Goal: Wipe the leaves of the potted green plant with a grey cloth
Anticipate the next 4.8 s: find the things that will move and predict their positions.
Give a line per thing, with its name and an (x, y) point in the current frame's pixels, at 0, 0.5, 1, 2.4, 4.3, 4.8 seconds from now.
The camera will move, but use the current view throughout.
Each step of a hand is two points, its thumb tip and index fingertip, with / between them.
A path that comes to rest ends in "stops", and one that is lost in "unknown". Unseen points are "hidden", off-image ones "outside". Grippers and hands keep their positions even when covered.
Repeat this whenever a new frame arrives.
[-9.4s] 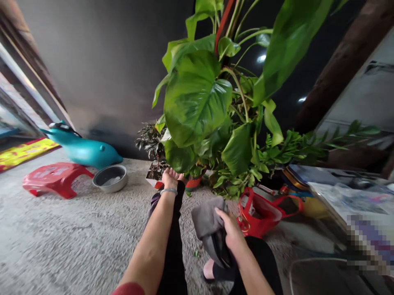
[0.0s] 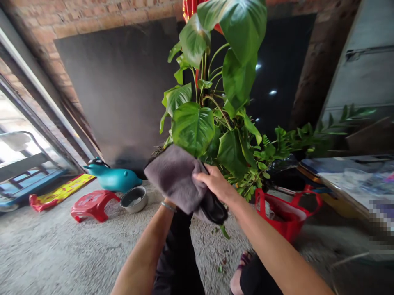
grey cloth: (182, 182) (229, 233) (219, 229) (235, 228) (230, 191) (231, 188)
right hand: (196, 176)/(194, 176) (229, 215)/(227, 214) (221, 208)/(222, 210) (239, 218)/(235, 220) (265, 236)/(261, 234) (261, 225)/(259, 225)

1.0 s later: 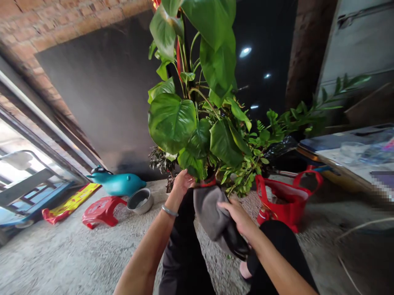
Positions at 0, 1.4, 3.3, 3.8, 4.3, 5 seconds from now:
grey cloth: (217, 218) (232, 216) (226, 181) (228, 177) (224, 148) (225, 182)
right hand: (217, 199)/(219, 200) (235, 206)/(232, 208) (266, 220)/(263, 219) (262, 210)/(261, 210) (238, 160)/(237, 162) unknown

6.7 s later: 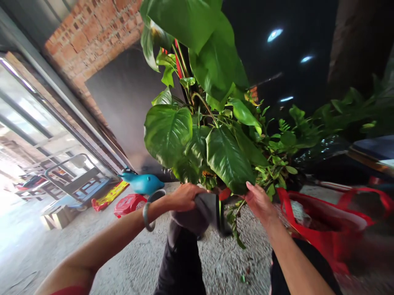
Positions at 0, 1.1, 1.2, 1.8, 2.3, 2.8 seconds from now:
grey cloth: hidden (203, 165) (205, 170) (224, 214) (187, 188) (213, 129)
right hand: (245, 180)/(243, 176) (244, 181)/(243, 177) (246, 181)/(244, 177) (239, 186)/(239, 185) stops

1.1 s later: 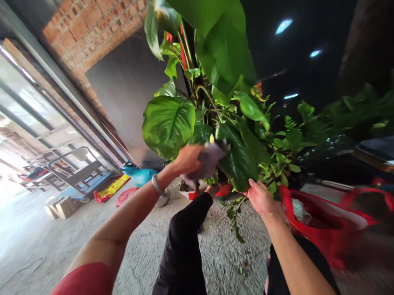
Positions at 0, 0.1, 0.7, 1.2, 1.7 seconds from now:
grey cloth: (206, 161) (209, 166) (226, 210) (189, 183) (218, 123)
right hand: (248, 178)/(246, 174) (250, 178)/(248, 174) (242, 183)/(242, 182) stops

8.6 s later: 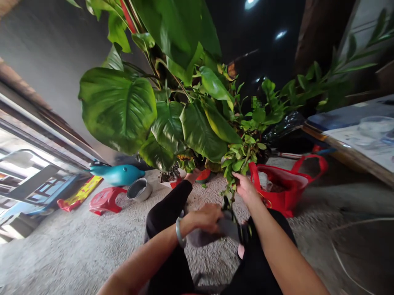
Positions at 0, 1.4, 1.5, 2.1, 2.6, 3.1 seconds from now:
grey cloth: (222, 228) (210, 213) (208, 181) (194, 198) (180, 205) (189, 158)
left hand: (219, 229)/(218, 225) (208, 207)/(209, 206) (202, 183)/(203, 183) (192, 196)/(192, 196) (180, 199)/(179, 199) (192, 162)/(186, 161)

